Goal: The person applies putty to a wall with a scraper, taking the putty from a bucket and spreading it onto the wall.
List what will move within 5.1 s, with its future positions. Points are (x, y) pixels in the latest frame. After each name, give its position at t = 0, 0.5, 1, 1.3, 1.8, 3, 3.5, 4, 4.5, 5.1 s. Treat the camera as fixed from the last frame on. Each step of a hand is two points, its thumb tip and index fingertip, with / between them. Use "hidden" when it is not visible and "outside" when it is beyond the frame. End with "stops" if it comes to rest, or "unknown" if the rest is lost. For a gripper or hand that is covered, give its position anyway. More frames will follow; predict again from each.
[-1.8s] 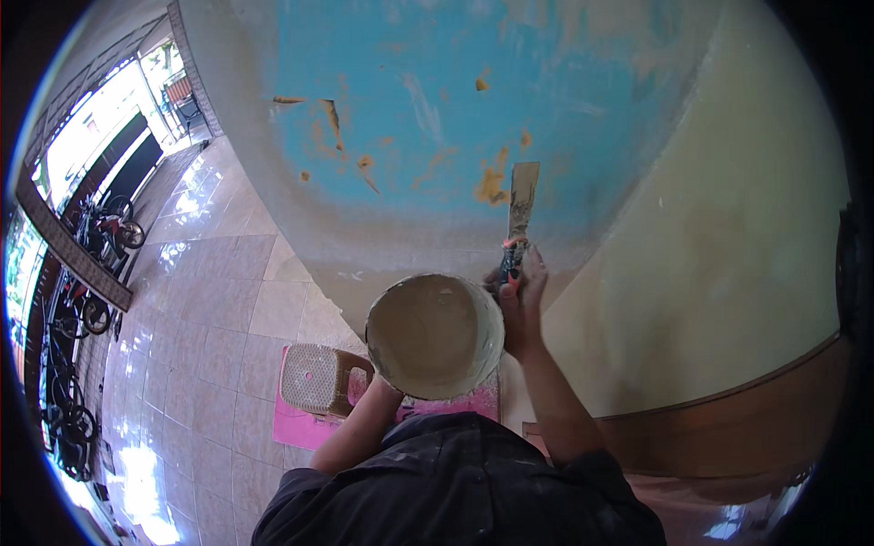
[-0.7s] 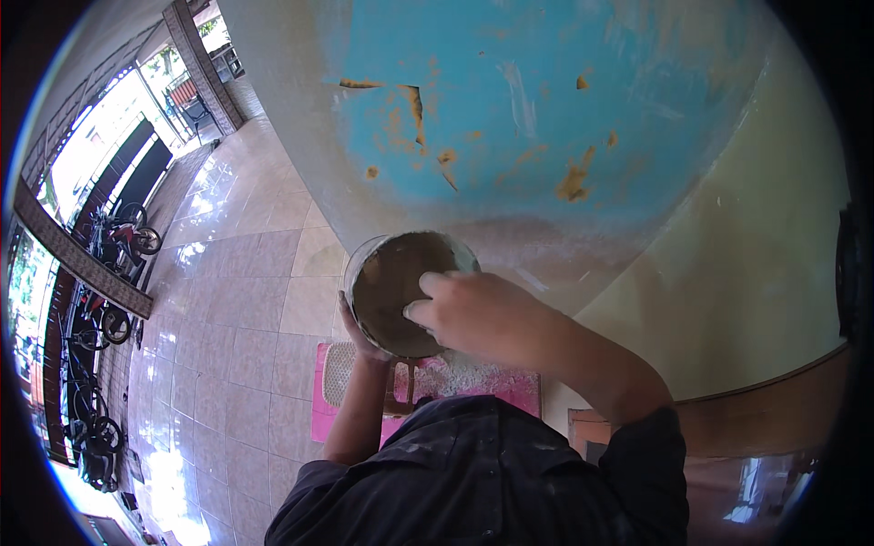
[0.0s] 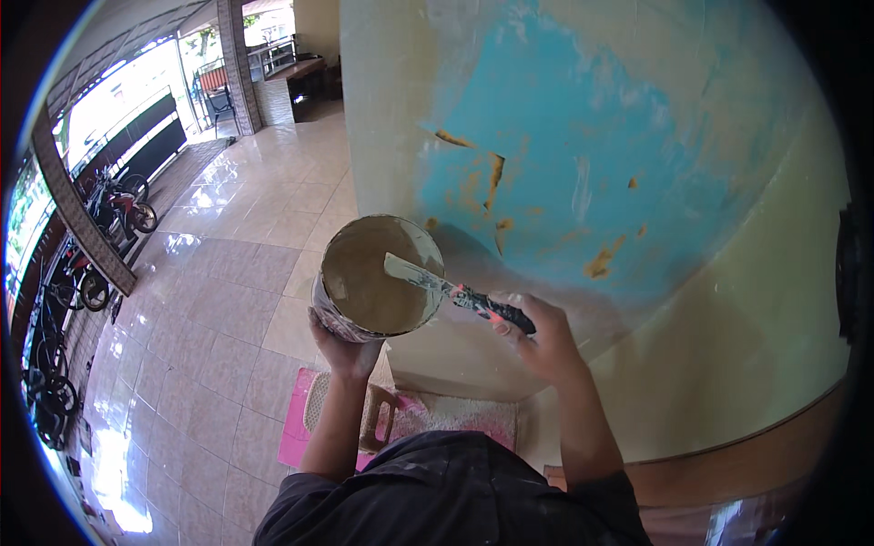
round tin bucket of putty: (378, 278) (354, 271) (327, 264) (323, 265) (315, 261) (335, 272) (341, 278) (353, 283) (354, 287) (347, 294)
putty scraper with black and orange handle: (455, 292) (416, 285) (407, 237) outside outside (407, 30) (485, 92) (486, 2) outside (500, 127)
left hand: (311, 308)/(347, 277) (291, 315)/(333, 279) (281, 304)/(322, 269) (275, 304)/(314, 271) (265, 298)/(302, 268) (273, 298)/(315, 272) (276, 298)/(316, 275) (287, 294)/(327, 274) (283, 300)/(327, 279) (281, 309)/(323, 287)
right hand: (494, 324)/(495, 299) (454, 329)/(456, 303) (432, 280)/(422, 260) (413, 51)/(407, 33) outside (407, 96)/(408, 76) (462, 157)/(467, 136) (466, 78)/(467, 67) (466, 44)/(475, 30) (474, 190)/(518, 157)

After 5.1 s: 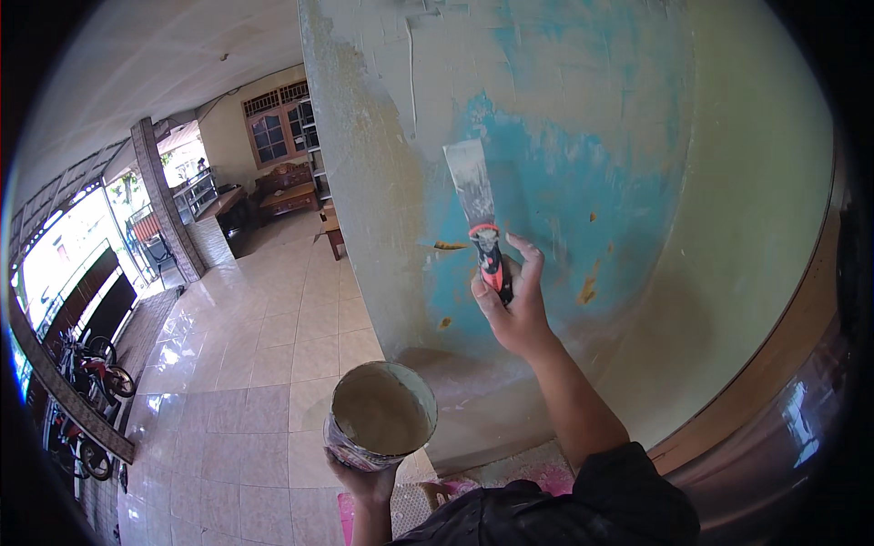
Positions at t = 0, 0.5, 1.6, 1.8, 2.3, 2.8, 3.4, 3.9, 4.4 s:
round tin bucket of putty: (380, 415) (381, 411) (386, 413) (384, 415) (385, 417) (386, 421) (386, 423) (395, 423) (395, 427)
putty scraper with black and orange handle: (479, 222) (485, 103) (480, 218) (480, 180) (446, 165) (481, 242) (490, 227) (493, 214) (487, 222)
right hand: (479, 286)/(503, 243) (515, 163)/(522, 127) (476, 274)/(487, 252) (479, 238)/(489, 210) (446, 229)/(460, 208) (476, 293)/(487, 269) (490, 277)/(498, 253) (488, 260)/(500, 246) (489, 273)/(500, 254)

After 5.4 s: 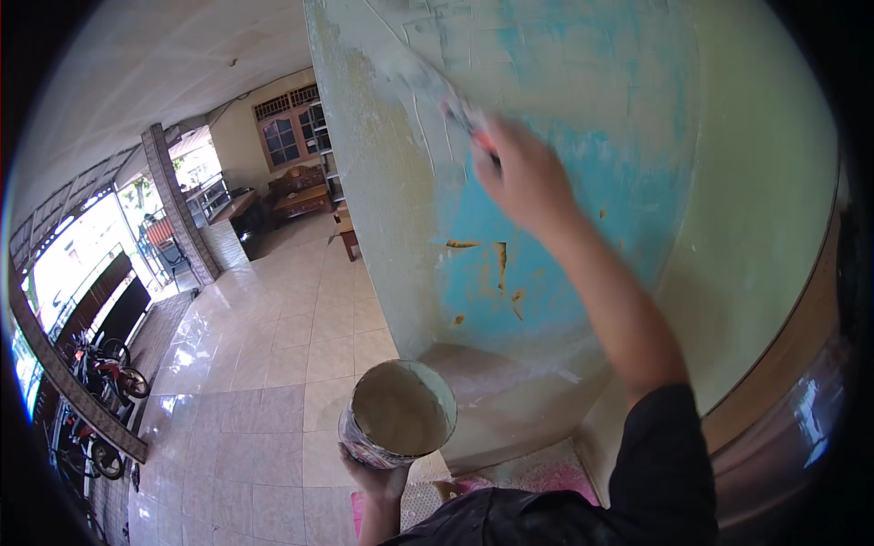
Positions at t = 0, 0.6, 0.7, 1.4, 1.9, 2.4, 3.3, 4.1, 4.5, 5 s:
round tin bucket of putty: (397, 414) (412, 413) (411, 415) (419, 416) (430, 416) (446, 406) (479, 385) (507, 400) (527, 390) (548, 381)
putty scraper with black and orange handle: (448, 102) (465, 127) (484, 160) (533, 255) (530, 228) (535, 200) (551, 329) (597, 332) (616, 341) (605, 362)
left hand: (337, 444)/(366, 413) (348, 440)/(379, 410) (347, 442)/(377, 412) (354, 443)/(387, 415) (366, 439)/(396, 411) unknown
right hand: (479, 152)/(480, 124) (485, 158)/(486, 130) (501, 200)/(503, 174) (532, 284)/(542, 265) (530, 272)/(540, 256) (538, 253)/(547, 235) (581, 331)/(580, 317) (628, 339)/(624, 322) (640, 346)/(632, 330) (617, 379)/(617, 365)

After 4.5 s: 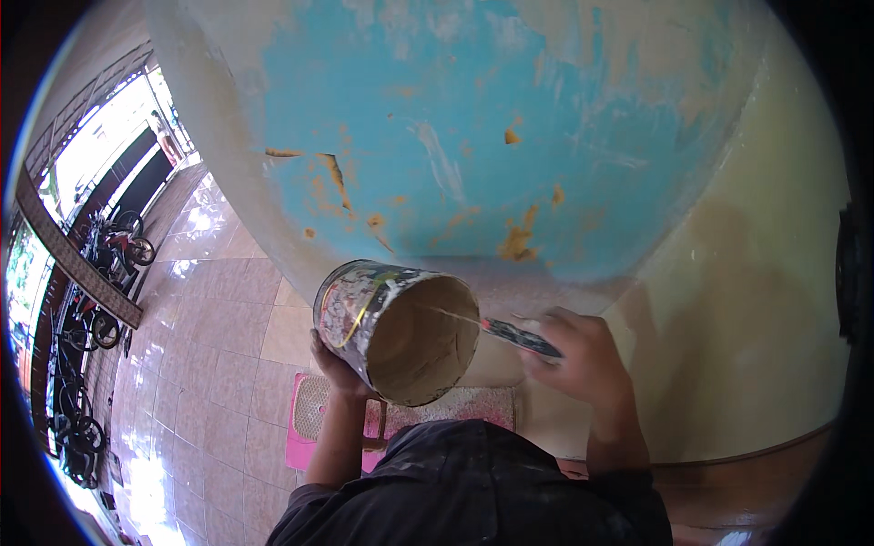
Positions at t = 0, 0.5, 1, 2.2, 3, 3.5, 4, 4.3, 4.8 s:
round tin bucket of putty: (397, 332) (426, 330) (419, 341) (358, 318) (284, 275) (275, 288) (264, 288) stops
putty scraper with black and orange handle: (489, 326) (471, 344) (470, 337) (407, 334) (319, 217) (184, 12) outside outside outside
left hand: (308, 333)/(341, 301) (335, 326)/(368, 295) (329, 327)/(364, 301) (287, 330)/(317, 303) (234, 299)/(264, 269) (225, 303)/(251, 274) (216, 304)/(241, 276) stops
right hand: (526, 348)/(518, 323) (476, 374)/(489, 356) (477, 372)/(489, 360) (453, 339)/(446, 333) (353, 242)/(350, 214) (208, 48)/(210, 31) (181, 33)/outside (183, 31)/outside (184, 49)/(188, 16)

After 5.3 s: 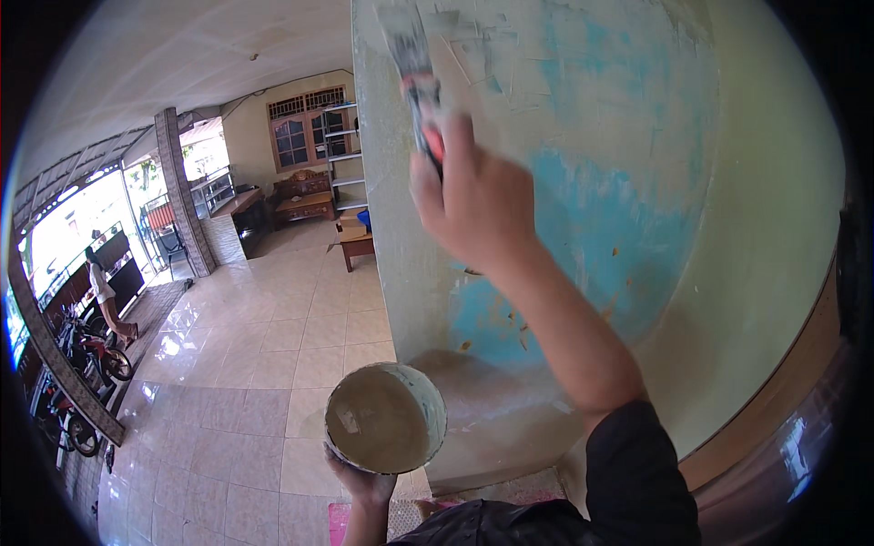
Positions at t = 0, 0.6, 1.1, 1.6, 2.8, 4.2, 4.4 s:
round tin bucket of putty: (385, 419) (391, 423) (395, 427) (409, 432) (524, 409) (559, 404) (558, 403)
putty scraper with black and orange handle: (417, 82) (421, 92) (428, 171) (469, 211) (701, 163) (667, 267) (683, 238)
left hand: (325, 438)/(353, 408) (330, 444)/(358, 414) (336, 445)/(366, 416) (344, 448)/(376, 421) (476, 422)/(500, 398) (512, 417)/(531, 394) (513, 416)/(530, 393)
right hand: (420, 159)/(437, 124) (432, 167)/(448, 134) (445, 238)/(454, 203) (484, 282)/(493, 241) (691, 200)/(703, 183) (659, 287)/(666, 278) (674, 271)/(681, 260)

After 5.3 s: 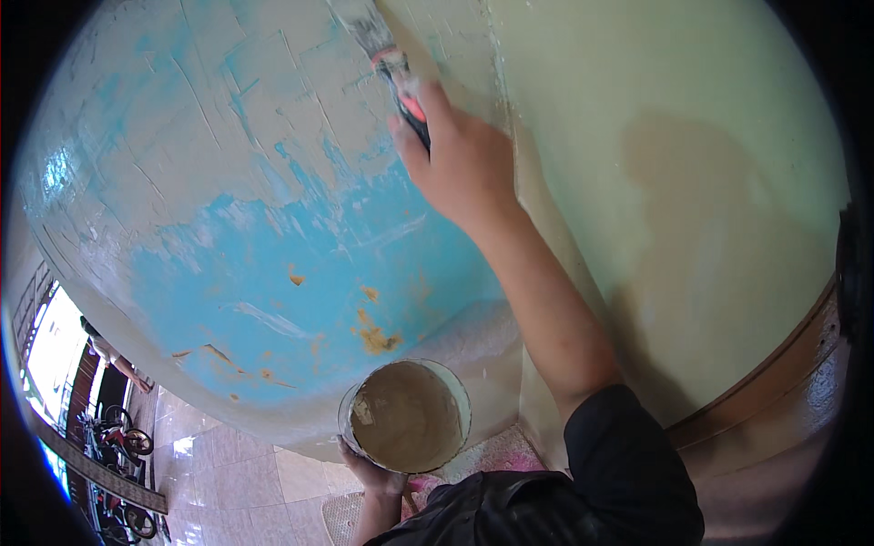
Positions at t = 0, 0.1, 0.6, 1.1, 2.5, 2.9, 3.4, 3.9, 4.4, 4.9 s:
round tin bucket of putty: (404, 416) (401, 417) (403, 418) (399, 421) (364, 415) (342, 420) (341, 426) (328, 434) (317, 437) (315, 434)
putty scraper with black and orange handle: (388, 63) (440, 171) (476, 270) (466, 242) (450, 328) (398, 361) (387, 403) (297, 431) (281, 455) (284, 427)
left hand: (335, 437)/(367, 406) (334, 440)/(365, 407) (335, 439)/(367, 409) (336, 441)/(362, 412) (303, 446)/(326, 413) (282, 450)/(307, 419) (278, 449)/(304, 419) (268, 452)/(289, 423) (268, 463)/(289, 427) (271, 462)/(284, 430)
right hand: (407, 138)/(418, 105) (439, 232)/(455, 213) (486, 308)/(494, 284) (471, 276)/(481, 278) (461, 352)/(466, 337) (434, 358)/(427, 344) (427, 408)/(419, 384) (323, 440)/(308, 428) (302, 461)/(300, 458) (310, 436)/(303, 429)

